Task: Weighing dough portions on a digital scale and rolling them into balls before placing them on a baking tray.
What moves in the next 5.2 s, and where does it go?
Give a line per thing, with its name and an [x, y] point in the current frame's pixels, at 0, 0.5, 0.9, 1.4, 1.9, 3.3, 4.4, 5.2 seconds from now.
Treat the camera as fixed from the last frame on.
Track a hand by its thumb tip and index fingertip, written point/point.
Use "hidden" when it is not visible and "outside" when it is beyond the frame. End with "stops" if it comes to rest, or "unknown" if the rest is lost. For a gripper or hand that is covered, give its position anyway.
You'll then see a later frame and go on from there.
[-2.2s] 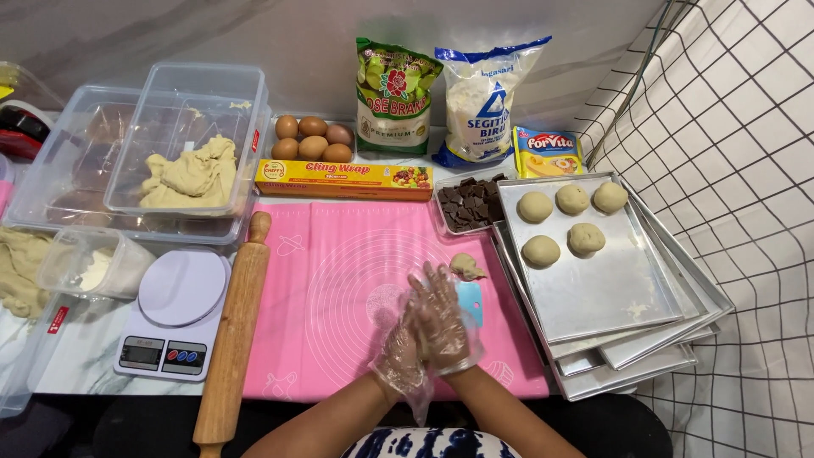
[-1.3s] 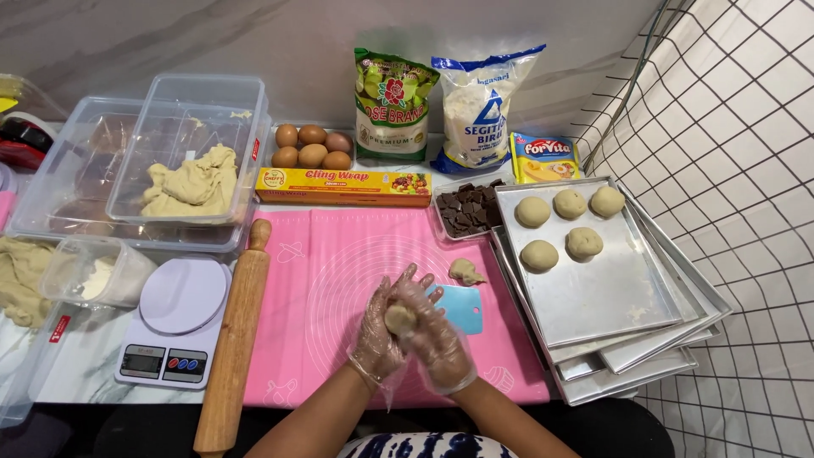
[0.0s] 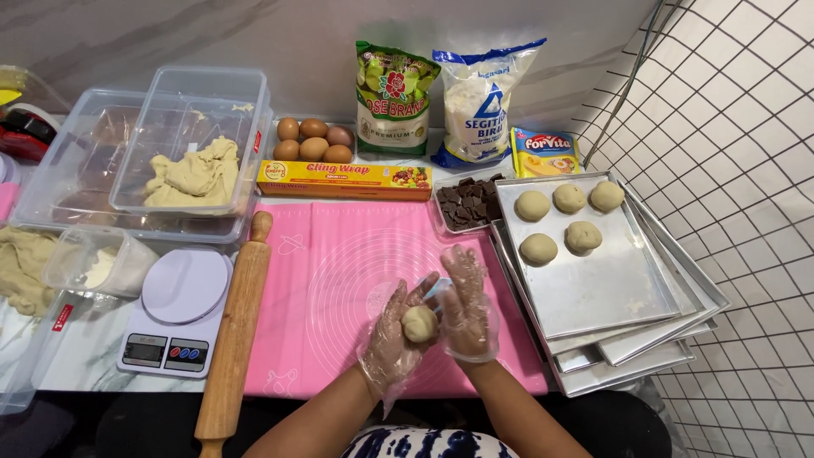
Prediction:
left hand: [396, 301]/[430, 277] [410, 311]/[414, 284] [366, 274]/[406, 254] [403, 307]/[428, 277] [398, 281]/[432, 265] [372, 278]/[382, 256] [343, 268]/[366, 245] [386, 275]/[426, 263]
right hand: [454, 296]/[446, 264] [427, 311]/[426, 279] [395, 329]/[403, 286] [416, 312]/[424, 291] [439, 309]/[445, 260] [385, 344]/[377, 324] [379, 344]/[376, 317] [470, 296]/[466, 262]

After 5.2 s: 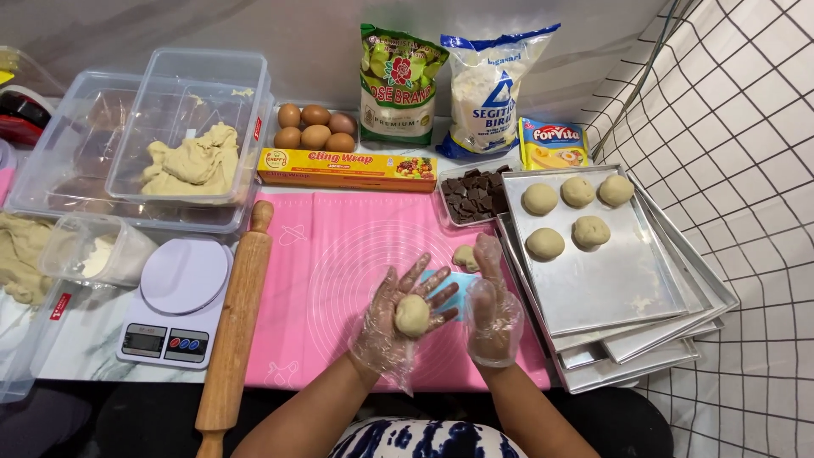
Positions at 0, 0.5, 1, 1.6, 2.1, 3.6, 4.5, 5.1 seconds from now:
pale dough ball: [412, 316] [386, 340] [397, 307] [404, 306] [409, 306] hidden [415, 308] [390, 338]
left hand: [388, 267]/[428, 255] [347, 262]/[349, 234] [386, 272]/[415, 253] [356, 268]/[375, 245] [395, 270]/[427, 261] [399, 301]/[409, 265] [395, 268]/[426, 265] [339, 261]/[360, 231]
right hand: [474, 290]/[470, 256] [368, 347]/[370, 310] [411, 328]/[402, 289] [370, 334]/[376, 292] [424, 315]/[414, 280] [404, 326]/[389, 285] [428, 309]/[417, 284] [373, 345]/[375, 313]

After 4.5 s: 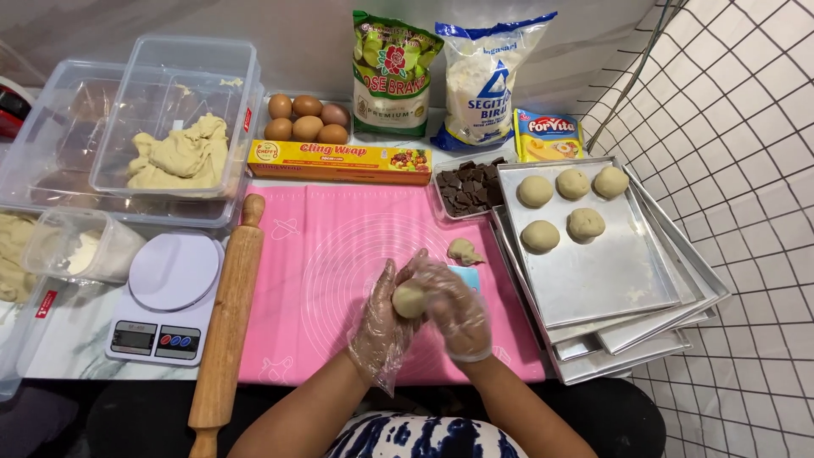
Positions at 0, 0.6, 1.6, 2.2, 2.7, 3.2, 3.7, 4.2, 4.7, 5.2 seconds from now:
pale dough ball: [410, 300] [385, 331] hidden [408, 300] [398, 315] [403, 294] [406, 314] [429, 305] [425, 316] [398, 327]
left hand: [390, 260]/[421, 257] [332, 254]/[354, 223] [360, 268]/[379, 236] [378, 249]/[418, 244] [359, 270]/[362, 232] [367, 252]/[407, 237] [409, 298]/[371, 271] [334, 245]/[367, 221] [402, 276]/[434, 265] [334, 251]/[357, 222]
right hand: [423, 302]/[412, 277] [368, 339]/[369, 306] [386, 322]/[377, 283] [414, 307]/[412, 261] [396, 320]/[393, 273] [398, 320]/[411, 261] [384, 318]/[385, 268] [404, 312]/[404, 285] [409, 289]/[413, 248] [379, 324]/[373, 311]

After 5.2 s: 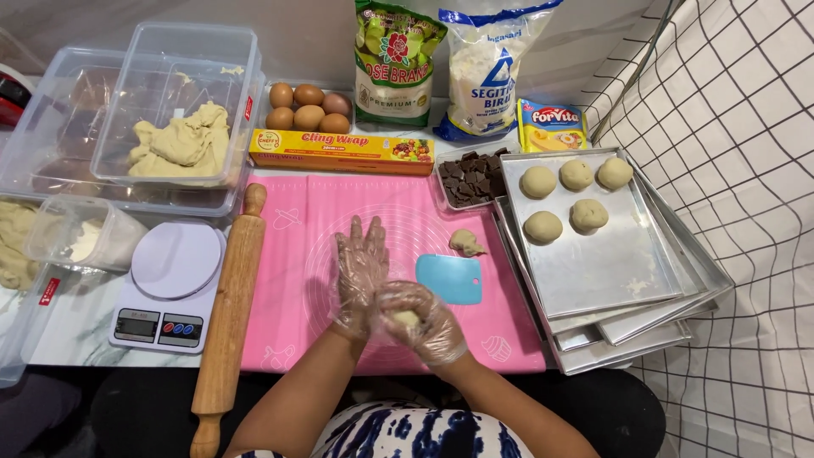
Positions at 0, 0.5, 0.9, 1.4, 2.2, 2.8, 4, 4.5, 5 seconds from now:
pale dough ball: [403, 321] [428, 304] [428, 296] [429, 282] [394, 311] [437, 307] [413, 291] [394, 314] [424, 312]
left hand: [340, 244]/[363, 215] [396, 255]/[444, 253] [357, 261]/[386, 236] [361, 246]/[399, 232] [344, 246]/[364, 228] [400, 260]/[445, 252] [381, 251]/[422, 236] [342, 251]/[361, 223] [397, 263]/[433, 246]
right hand: [385, 317]/[379, 304] [470, 271]/[450, 228] [383, 308]/[383, 276] [433, 304]/[413, 267] [373, 330]/[371, 308] [465, 275]/[472, 232] [452, 292]/[433, 240] [379, 327]/[379, 291] [473, 237]/[468, 228]

